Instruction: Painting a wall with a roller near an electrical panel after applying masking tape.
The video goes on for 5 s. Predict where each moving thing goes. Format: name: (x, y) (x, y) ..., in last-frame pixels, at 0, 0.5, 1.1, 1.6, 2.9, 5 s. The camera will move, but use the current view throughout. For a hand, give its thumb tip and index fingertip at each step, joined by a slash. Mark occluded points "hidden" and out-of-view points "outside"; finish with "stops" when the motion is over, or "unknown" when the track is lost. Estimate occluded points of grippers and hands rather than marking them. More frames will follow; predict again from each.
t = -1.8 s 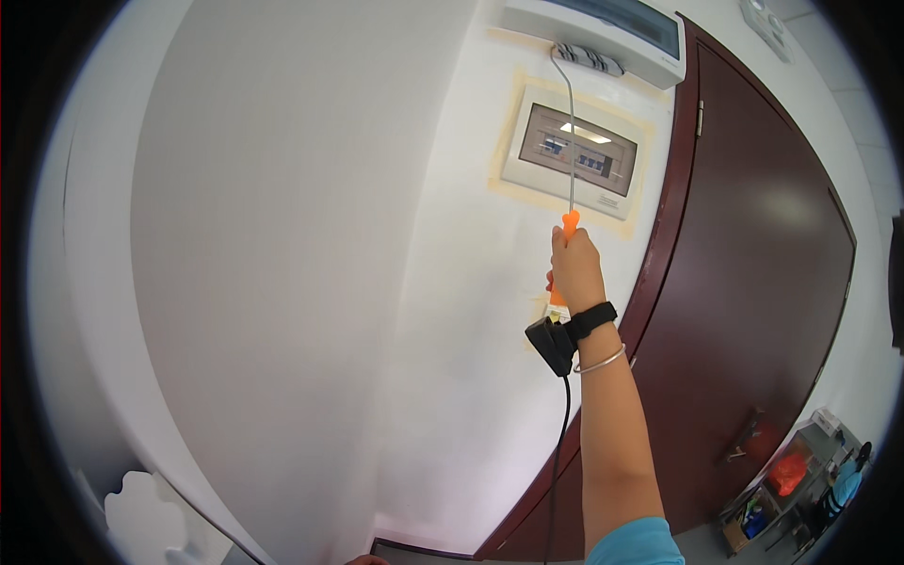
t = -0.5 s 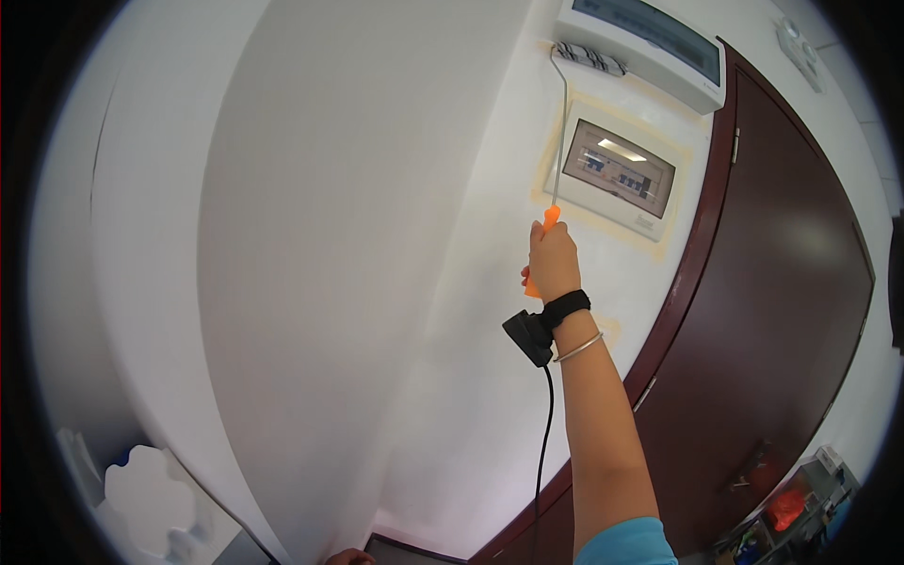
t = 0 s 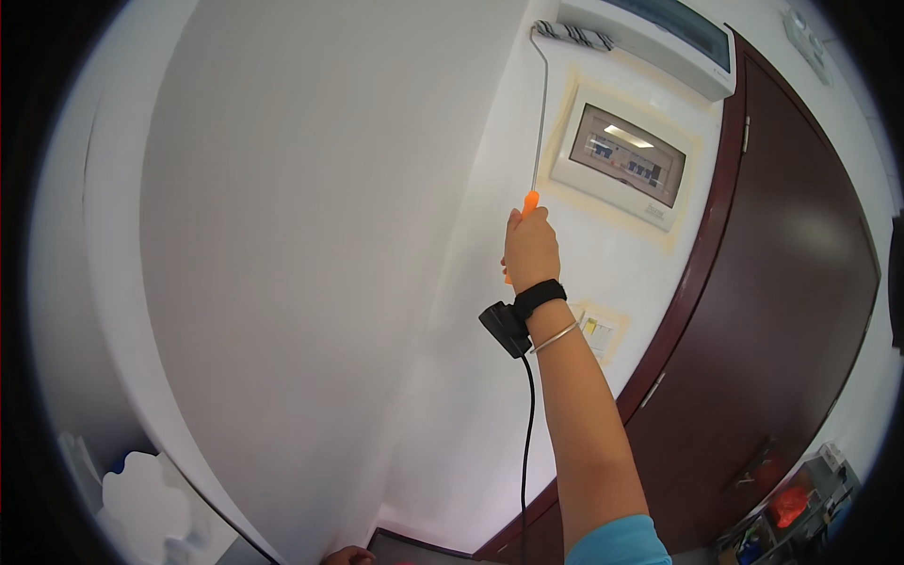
paint roller with orange handle: (541, 130) (537, 164) (552, 219) (531, 306) (498, 425) (487, 430)
left hand: (367, 560)/(369, 555) (369, 562)/(369, 557) outside outside outside outside
right hand: (514, 215)/(523, 229) (527, 283)/(541, 292) (586, 349)/(599, 350) (564, 429)/(576, 434) (514, 539)/(527, 539) (575, 472)/(589, 473)

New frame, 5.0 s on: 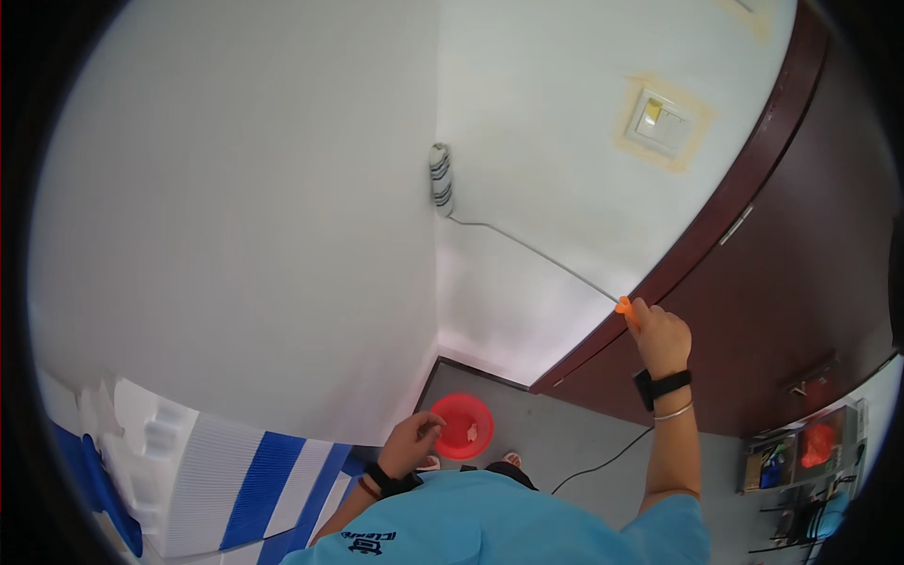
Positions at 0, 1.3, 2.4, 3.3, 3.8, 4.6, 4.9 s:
paint roller with orange handle: (525, 246) (594, 282) (631, 324) (587, 363) (601, 340) (679, 262) (668, 290)
left hand: (438, 431)/(441, 426) (497, 249)/(502, 244) (469, 271)/(473, 267) (476, 286)/(479, 284) (462, 287)/(466, 283) (470, 292)/(473, 288) (486, 293)/(488, 290)
right hand: (629, 315)/(644, 319) (636, 416)/(649, 420) (657, 450)/(668, 455) (593, 470)/(601, 470) (610, 463)/(622, 466) (722, 398)/(734, 402) (694, 425)/(704, 426)

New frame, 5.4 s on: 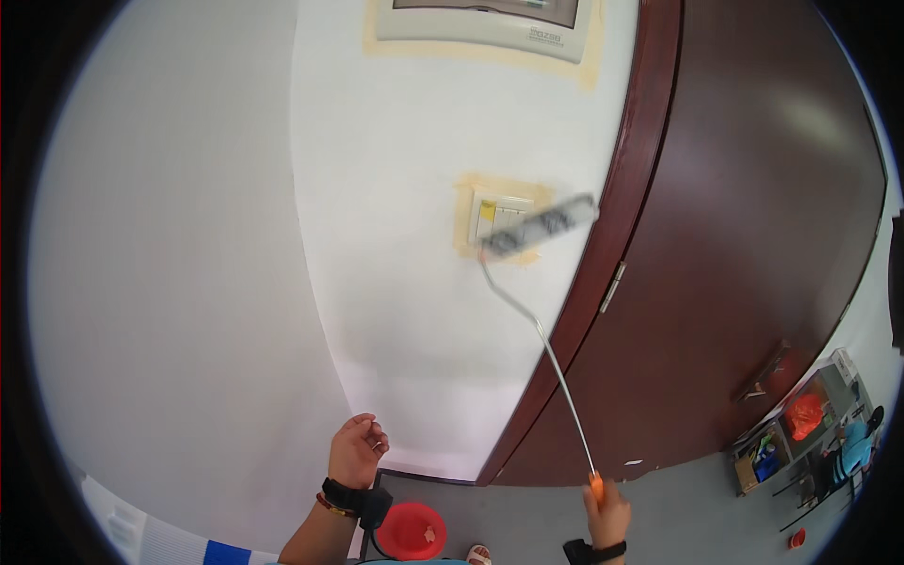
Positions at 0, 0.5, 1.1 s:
paint roller with orange handle: (541, 333) (521, 296) (536, 223)
right hand: (584, 490)/(598, 485) (499, 455)/(509, 454) (507, 377)/(514, 381)

